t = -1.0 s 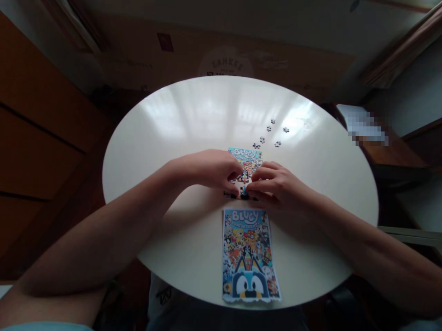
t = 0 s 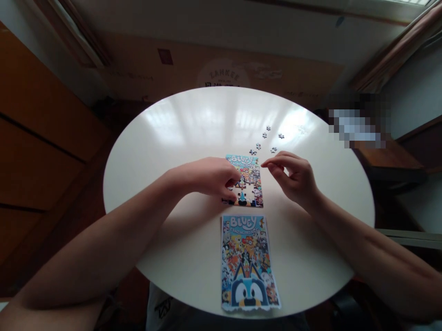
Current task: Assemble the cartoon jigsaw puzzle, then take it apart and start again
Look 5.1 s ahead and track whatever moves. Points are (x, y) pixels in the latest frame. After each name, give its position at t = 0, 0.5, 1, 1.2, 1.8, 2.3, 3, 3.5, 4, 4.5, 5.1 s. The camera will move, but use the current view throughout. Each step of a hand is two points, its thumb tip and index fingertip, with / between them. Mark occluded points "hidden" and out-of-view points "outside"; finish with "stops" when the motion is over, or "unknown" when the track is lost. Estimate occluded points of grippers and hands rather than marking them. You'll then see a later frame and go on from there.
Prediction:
left hand: (232, 198)/(224, 190) (231, 160)/(215, 162) (211, 131)/(211, 140) (207, 130)/(212, 137) (227, 147)/(227, 150) (222, 140)/(221, 144) (213, 134)/(212, 139) (212, 133)/(211, 139) (211, 132)/(209, 138) (205, 133)/(204, 140) (208, 138)/(207, 144)
right hand: (270, 166)/(262, 169) (292, 148)/(283, 150) (324, 114)/(322, 113) (304, 118)/(305, 114) (286, 135)/(279, 131) (286, 136)/(280, 131) (299, 128)/(297, 119) (308, 124)/(309, 112) (311, 124)/(314, 112) (301, 132)/(303, 119) (288, 140)/(285, 125)

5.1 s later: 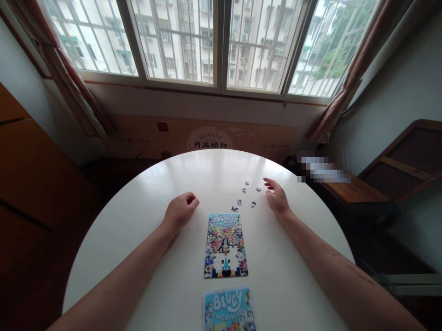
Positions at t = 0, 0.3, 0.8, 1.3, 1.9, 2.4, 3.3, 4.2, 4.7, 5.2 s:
small blue and black jigsaw piece: (240, 202) (240, 202) (240, 202) (240, 202) (240, 202) (240, 202) (240, 202) (242, 207) (246, 205) (237, 213)
left hand: (197, 200)/(196, 206) (198, 198)/(196, 204) (198, 200)/(197, 203) (200, 202)/(199, 206) (201, 203)/(202, 206) (202, 203)/(203, 206) (202, 203)/(202, 207) (204, 203)/(204, 207) (207, 200)/(207, 203) (223, 210)/(224, 212)
right hand: (268, 193)/(264, 179) (268, 194)/(263, 181) (265, 189)/(262, 181) (258, 192)/(252, 188) (246, 201)/(240, 197) (245, 202)/(242, 200) (249, 200)/(246, 198) (246, 206)/(243, 207) (250, 199)/(247, 201) (243, 208)/(239, 208)

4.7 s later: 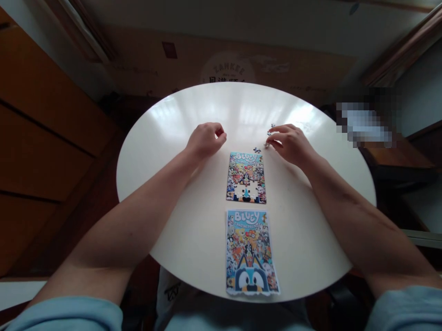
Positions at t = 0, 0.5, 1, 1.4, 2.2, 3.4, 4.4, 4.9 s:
small blue and black jigsaw piece: (266, 145) (261, 145) (250, 156) (250, 158) (251, 160) (250, 161) (250, 166) (249, 174)
left hand: (224, 136)/(224, 139) (243, 144)/(243, 147) (247, 156)/(246, 158) (245, 163)/(246, 166) (245, 162)/(244, 164) (245, 166)/(243, 169) (245, 170)/(244, 170) (238, 169)/(241, 170)
right hand: (271, 140)/(266, 143) (267, 143)/(260, 144) (253, 166)/(249, 156) (251, 168)/(253, 157) (259, 164)/(260, 157) (257, 166)/(256, 166) (257, 169)/(255, 170) (256, 176)/(252, 178)

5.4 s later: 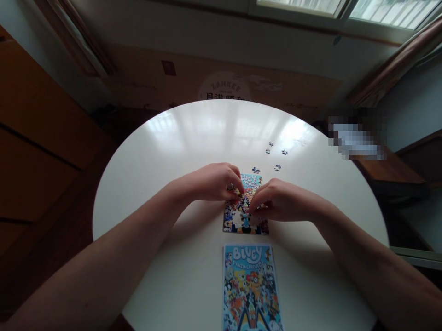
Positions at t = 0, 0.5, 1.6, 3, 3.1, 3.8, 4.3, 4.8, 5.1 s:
left hand: (236, 197)/(245, 197) (237, 198)/(243, 199) (244, 211)/(245, 204) (246, 214)/(244, 202) (246, 214)/(245, 202) (242, 211)/(246, 203) (242, 211)/(246, 202) (242, 205)/(246, 203) (243, 211)/(247, 203)

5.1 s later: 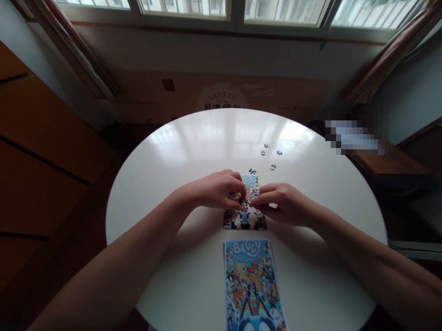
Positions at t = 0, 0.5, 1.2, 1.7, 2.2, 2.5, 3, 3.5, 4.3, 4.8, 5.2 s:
left hand: (241, 207)/(245, 200) (242, 205)/(246, 199) (243, 194)/(232, 191) (240, 199)/(229, 195) (245, 208)/(232, 201) (245, 209)/(233, 202) (241, 207)/(232, 204) (241, 208)/(233, 204) (242, 210)/(233, 205) (243, 209)/(234, 205) (248, 197)/(233, 199)
right hand: (258, 205)/(251, 207) (267, 182)/(262, 182) (286, 162)/(291, 182) (283, 161)/(287, 184) (281, 162)/(285, 184) (279, 163)/(283, 185) (328, 137)/(319, 160) (280, 160)/(275, 156) (284, 156)/(279, 153) stops

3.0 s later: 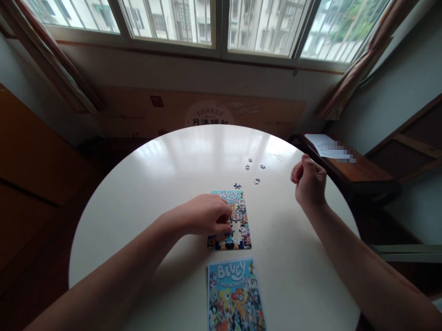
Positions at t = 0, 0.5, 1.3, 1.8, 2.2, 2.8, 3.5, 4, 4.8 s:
left hand: (228, 229)/(218, 226) (228, 229)/(220, 226) (229, 232)/(219, 227) (230, 231)/(220, 227) (233, 218)/(219, 221) (211, 178)/(211, 189) (203, 179)/(210, 182) (203, 179)/(210, 182) (216, 185)/(223, 188)
right hand: (303, 157)/(298, 178) (265, 177)/(260, 173) (268, 173)/(264, 170) (270, 174)/(266, 170) (269, 175)/(265, 172) (271, 166)/(267, 164) (263, 181)/(256, 178) (262, 182)/(257, 181) (256, 178)/(253, 180)

